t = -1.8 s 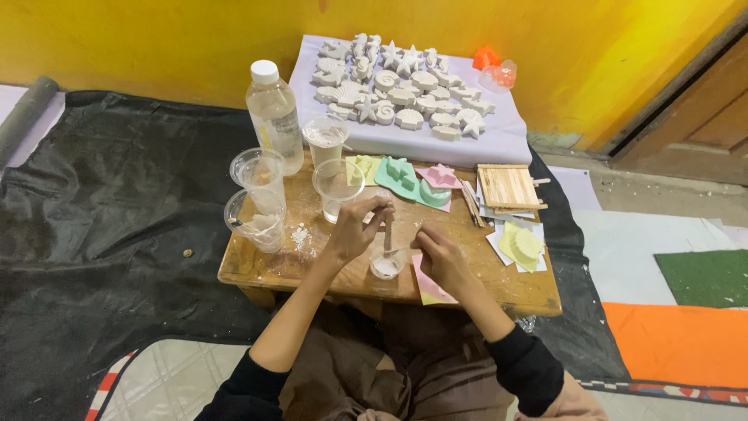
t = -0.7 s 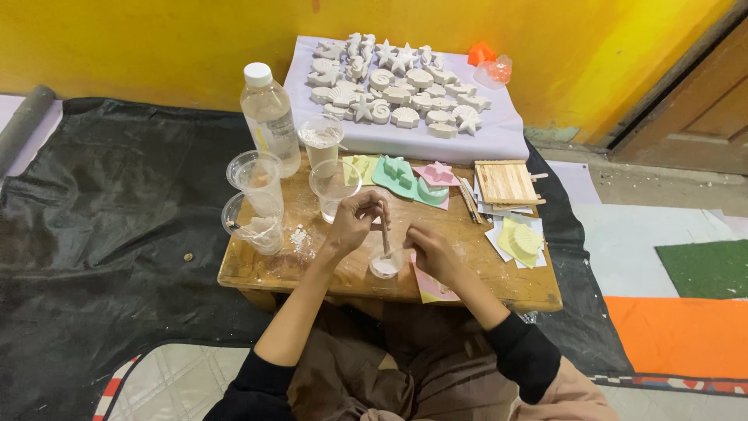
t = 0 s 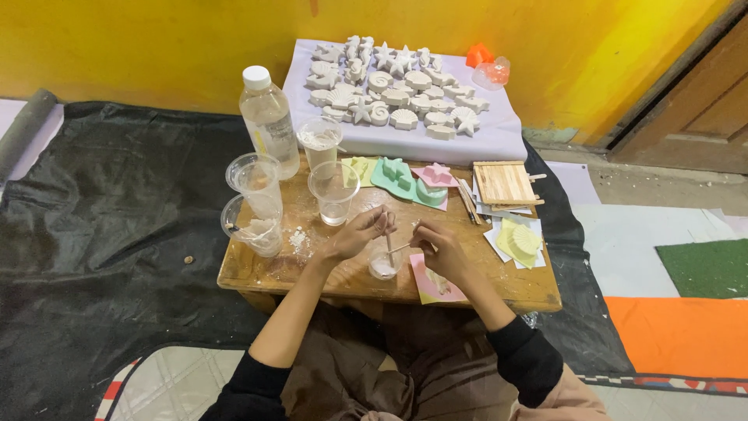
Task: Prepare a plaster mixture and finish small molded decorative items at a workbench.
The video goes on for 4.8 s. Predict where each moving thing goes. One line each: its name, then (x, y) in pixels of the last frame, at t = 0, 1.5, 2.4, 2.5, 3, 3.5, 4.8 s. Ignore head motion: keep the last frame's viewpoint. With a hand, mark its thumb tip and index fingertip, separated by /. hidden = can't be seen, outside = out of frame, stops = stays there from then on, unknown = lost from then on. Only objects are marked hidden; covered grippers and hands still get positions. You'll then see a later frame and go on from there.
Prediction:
wooden craft stick: (400, 247) (395, 238) (392, 259) (393, 258) (404, 253) (474, 220) (465, 199)
left hand: (388, 214)/(393, 228) (383, 207)/(387, 219) (384, 194)/(389, 211) (388, 195)/(391, 214) (390, 197)/(394, 216) (400, 224)/(395, 230) (403, 266)/(387, 240)
right hand: (416, 239)/(415, 246) (404, 226)/(403, 235) (417, 251)/(411, 259) (415, 248)/(407, 257) (428, 244)/(421, 256) (481, 235)/(480, 225) (407, 243)/(404, 241)

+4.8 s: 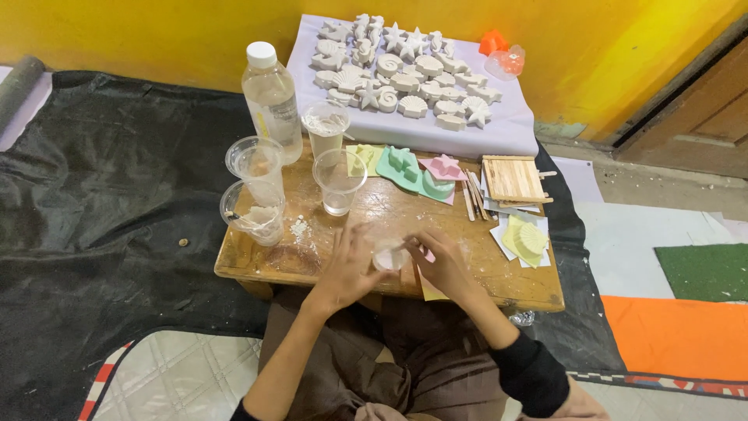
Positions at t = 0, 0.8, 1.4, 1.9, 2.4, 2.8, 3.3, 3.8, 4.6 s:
wooden stirring stick: (401, 247) (404, 253) (403, 258) (403, 252) (400, 256) (400, 265) (403, 256) (408, 263) (404, 245)
left hand: (402, 272)/(386, 242) (405, 277)/(383, 242) (402, 277)/(381, 239) (397, 278)/(387, 238) (393, 281)/(384, 240) (394, 282)/(384, 241) (394, 282)/(383, 241) (392, 284)/(383, 242) (399, 284)/(383, 239)
right hand: (406, 246)/(403, 244) (409, 250)/(405, 247) (414, 252)/(412, 252) (411, 253)/(406, 253) (398, 253)/(395, 256) (399, 255)/(393, 261) (407, 250)/(399, 253) (412, 258)/(407, 262) (414, 237)/(414, 212)

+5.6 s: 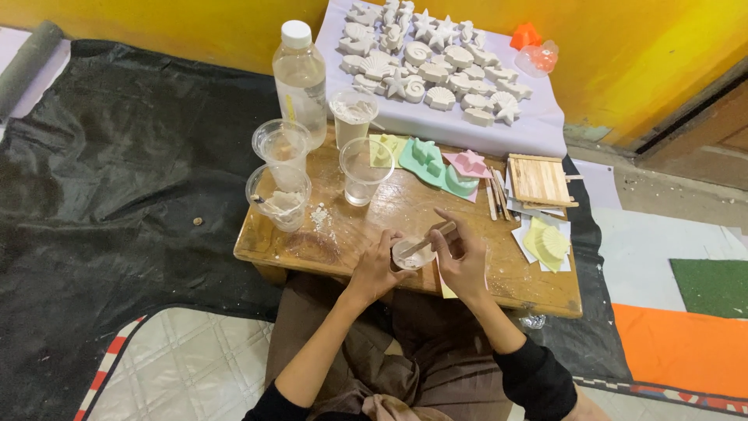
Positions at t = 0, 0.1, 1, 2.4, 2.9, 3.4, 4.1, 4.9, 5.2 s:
wooden stirring stick: (425, 241) (424, 242) (431, 251) (423, 256) (426, 245) (425, 254) (420, 258) (423, 256) (417, 247)
right hand: (435, 233)/(439, 207) (433, 232)/(437, 206) (435, 241)/(432, 227) (425, 249)/(423, 248) (427, 239)/(427, 242) (425, 247)/(427, 249) (421, 251)/(419, 248) (427, 251)/(425, 247) (425, 243)/(421, 242)

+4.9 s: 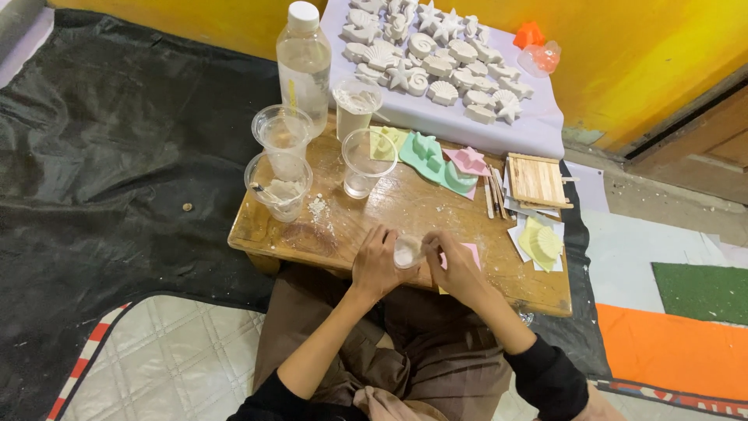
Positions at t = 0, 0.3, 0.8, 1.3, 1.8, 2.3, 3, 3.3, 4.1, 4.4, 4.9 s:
left hand: (424, 265)/(398, 242) (420, 266)/(402, 241) (415, 261)/(401, 233) (416, 257)/(399, 234) (412, 259)/(400, 237) (408, 258)/(397, 237) (413, 260)/(397, 235) (414, 255)/(398, 235) (419, 267)/(406, 244) (418, 263)/(399, 235) (417, 257)/(405, 237)
right hand: (425, 248)/(423, 243) (423, 240)/(419, 239) (417, 253)/(411, 253) (416, 253)/(413, 247) (420, 247)/(417, 243) (423, 247)/(416, 247) (422, 251)/(415, 252) (421, 250)/(420, 249) (426, 247)/(413, 251) (426, 257)/(423, 255) (426, 248)/(425, 251)

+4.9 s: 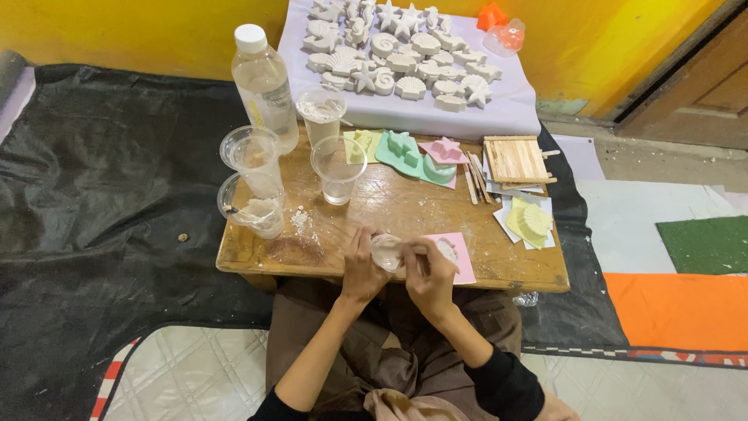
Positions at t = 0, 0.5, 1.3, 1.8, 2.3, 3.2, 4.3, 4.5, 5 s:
small clear plastic mixing cup: (387, 251) (377, 252) (385, 252) (385, 248) (367, 237) stops
wooden stirring stick: (396, 246) (384, 256) (396, 253) (396, 246) (381, 243) stops
square pink silicone mold: (449, 257) (449, 257) (449, 257) (449, 257) (449, 257) (447, 246) (439, 217) stops
yellow shell silicone mold: (529, 221) (529, 221) (529, 221) (529, 221) (529, 221) (529, 221) (529, 221) (529, 221) (511, 208)
left hand: (401, 256)/(386, 238) (402, 251)/(381, 237) (398, 262)/(385, 241) (396, 266)/(378, 230) (377, 255)/(346, 224) (430, 246)/(431, 241) (422, 214)/(419, 209) stops
right hand: (405, 246)/(403, 249) (395, 257)/(388, 259) (405, 247)/(404, 251) (395, 238)/(393, 242) (492, 257)/(496, 251) (463, 264)/(466, 255) (495, 214)/(498, 215) (501, 202)/(507, 205) (477, 218)/(481, 216)

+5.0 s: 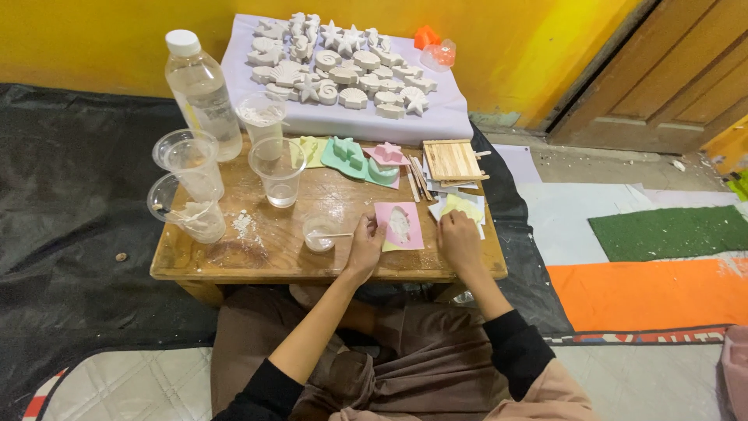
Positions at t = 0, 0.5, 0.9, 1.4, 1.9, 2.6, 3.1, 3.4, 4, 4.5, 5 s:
small clear plastic mixing cup: (320, 233) (320, 233) (320, 233) (320, 233) (320, 233) (320, 233) (320, 233) (320, 233) (320, 233) (320, 233) (344, 273)
wooden stirring stick: (333, 235) (333, 235) (333, 235) (333, 235) (333, 235) (333, 235) (333, 235) (333, 235) (333, 235) (333, 235) (356, 283)
square pink silicone mold: (399, 226) (406, 239) (391, 248) (391, 248) (391, 248) (392, 247) (387, 254) (419, 247) (487, 270) (498, 282) (498, 282)
yellow shell silicone mold: (464, 208) (467, 214) (469, 216) (477, 219) (473, 222) (484, 229) (484, 229) (484, 229) (484, 229) (486, 237) (499, 244)
white paper card: (437, 210) (437, 210) (437, 210) (461, 225) (464, 232) (424, 254) (417, 255) (443, 268) (487, 289) (471, 278) (471, 278)
left hand: (385, 221)/(382, 218) (398, 229)/(380, 221) (429, 222)/(429, 213) (437, 228)/(430, 224) (435, 236)/(433, 233) (402, 277)/(394, 254) (408, 275)/(419, 256) (408, 257)/(412, 241) (472, 271)/(451, 265) (466, 290)/(457, 269) (360, 288)/(330, 253)
right hand: (439, 226)/(443, 224) (453, 237)/(469, 204) (456, 233)/(471, 207) (462, 230)/(474, 210) (462, 238)/(478, 213) (416, 247)/(426, 225) (412, 251)/(415, 229) (439, 249)/(439, 231) (495, 274)/(501, 261) (486, 247)/(502, 231) (356, 277)/(346, 275)

